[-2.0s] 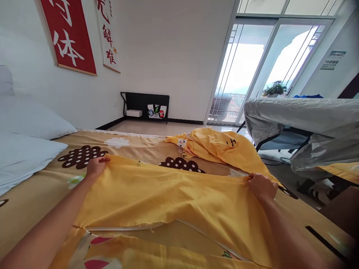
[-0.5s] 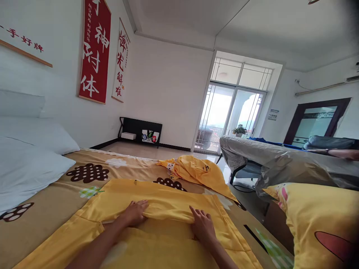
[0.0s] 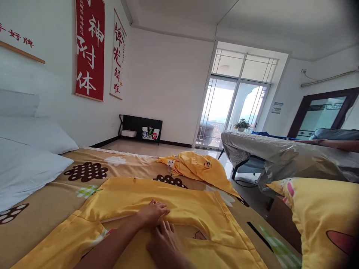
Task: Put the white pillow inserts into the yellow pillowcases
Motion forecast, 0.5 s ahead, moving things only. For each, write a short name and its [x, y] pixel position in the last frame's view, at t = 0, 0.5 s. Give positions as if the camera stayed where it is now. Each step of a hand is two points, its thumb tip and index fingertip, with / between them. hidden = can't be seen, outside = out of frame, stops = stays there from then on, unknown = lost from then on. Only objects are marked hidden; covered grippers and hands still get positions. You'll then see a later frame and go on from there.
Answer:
left hand: [160, 224]/[170, 213] [158, 208]/[164, 199]

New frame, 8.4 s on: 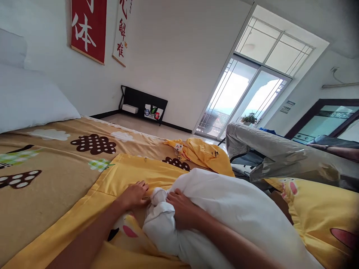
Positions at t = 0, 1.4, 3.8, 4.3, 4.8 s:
yellow pillowcase: [129, 209] [116, 234] outside [137, 259] [136, 243]
white pillow insert: hidden [230, 228] hidden hidden [244, 250]
left hand: [147, 197]/[148, 192] [139, 181]/[139, 183] [176, 257]/[165, 266] [158, 228]/[156, 236] [149, 218]/[148, 222]

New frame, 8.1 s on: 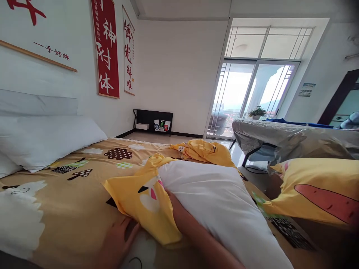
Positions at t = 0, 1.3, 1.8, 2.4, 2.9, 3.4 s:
yellow pillowcase: [143, 198] [145, 195] [156, 206] [157, 201] [149, 225] [143, 218]
white pillow insert: [219, 205] [214, 215] [218, 215] [224, 214] [219, 217] [226, 216]
left hand: [137, 224]/[136, 222] [172, 235]/[170, 245] [128, 222]/[128, 222] [130, 180]/[131, 180] [119, 211]/[120, 220] [116, 211]/[118, 212]
right hand: [159, 190]/[147, 193] [161, 186]/[160, 189] unknown

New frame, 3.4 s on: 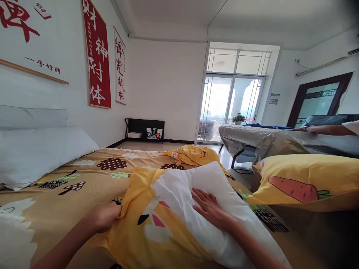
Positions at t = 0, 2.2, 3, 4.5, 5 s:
yellow pillowcase: [143, 220] [151, 187] [161, 143] [162, 167] [157, 171]
white pillow insert: [216, 209] [220, 185] [212, 165] [213, 177] [219, 185]
left hand: [117, 216]/[119, 217] [193, 199]/[198, 195] [140, 140]/[138, 147] [136, 154]/[134, 154] [122, 151]/[123, 155]
right hand: [191, 206]/[187, 193] [189, 176]/[187, 167] [191, 139]/[199, 142] [175, 143]/[179, 151] [181, 164]/[181, 163]

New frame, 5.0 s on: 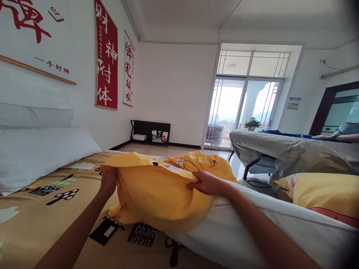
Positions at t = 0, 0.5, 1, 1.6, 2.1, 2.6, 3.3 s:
yellow pillowcase: [157, 191] [146, 180] [146, 203] [147, 239] [165, 179] [158, 177] [159, 173]
white pillow insert: [247, 228] [213, 222] [226, 236] outside [209, 247] [153, 226] [160, 215]
left hand: [116, 162]/[117, 165] [110, 157]/[110, 163] [130, 192]/[138, 176] outside/[146, 262] [143, 180]/[148, 178] [141, 194]/[137, 184] unknown
right hand: [188, 183]/[188, 180] [188, 169]/[193, 176] [178, 191]/[185, 201] [208, 218]/[214, 210] [207, 191]/[209, 194] [195, 230]/[191, 217] [197, 198]/[199, 206]

